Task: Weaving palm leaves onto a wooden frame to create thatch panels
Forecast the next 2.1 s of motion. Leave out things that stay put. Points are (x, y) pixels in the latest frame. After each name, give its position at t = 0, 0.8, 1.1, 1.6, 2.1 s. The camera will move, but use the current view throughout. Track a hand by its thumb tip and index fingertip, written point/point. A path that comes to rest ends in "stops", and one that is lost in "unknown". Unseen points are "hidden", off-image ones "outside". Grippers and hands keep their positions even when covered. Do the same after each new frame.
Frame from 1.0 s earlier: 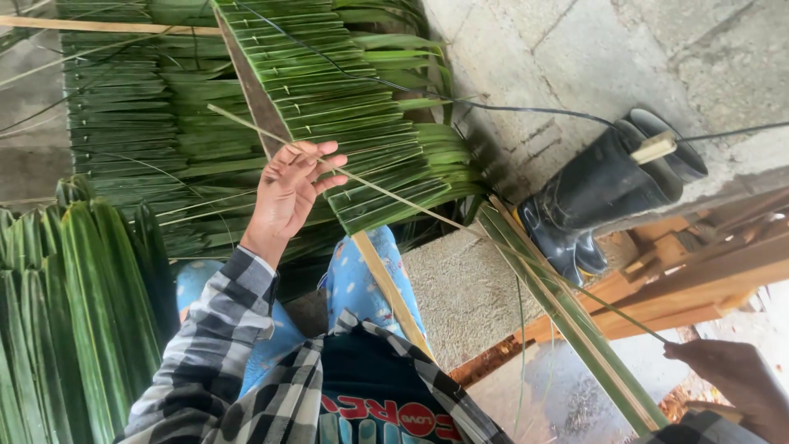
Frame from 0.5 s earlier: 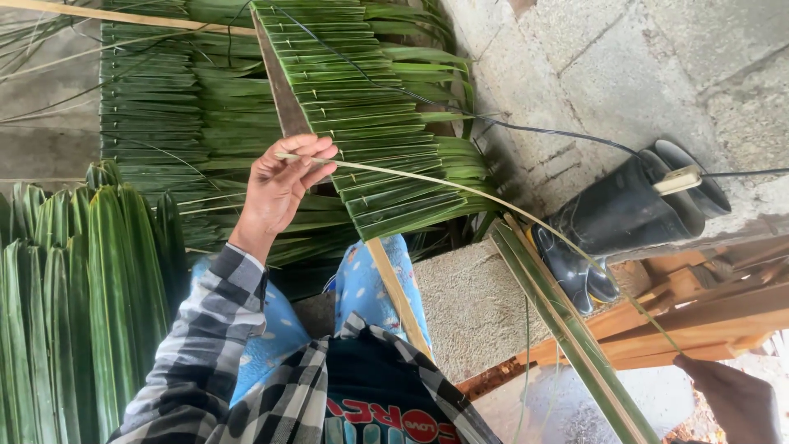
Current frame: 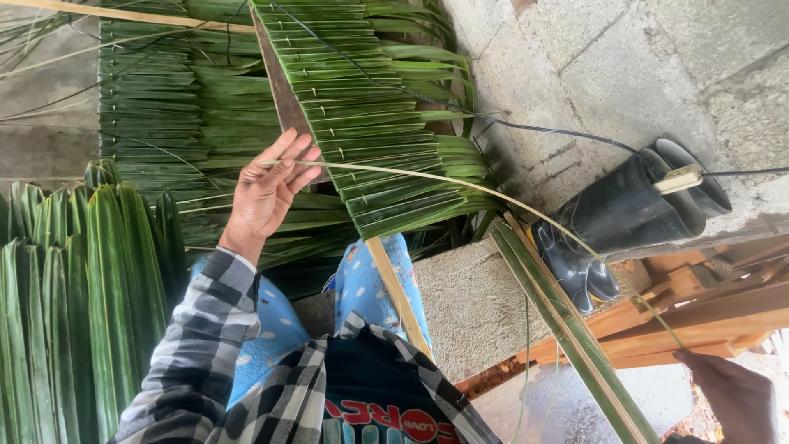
thin flexible bamboo strip: (493, 194) (391, 159) (354, 130) (359, 153) (392, 146)
left hand: (290, 163)/(293, 134) (241, 273)/(249, 263) (258, 271)/(258, 270) (240, 248)/(244, 252) (282, 249)/(271, 267)
right hand: (677, 355)/(686, 355) (522, 212)/(535, 214) (467, 190)/(477, 183) (506, 241)/(508, 234) (527, 222)/(523, 220)

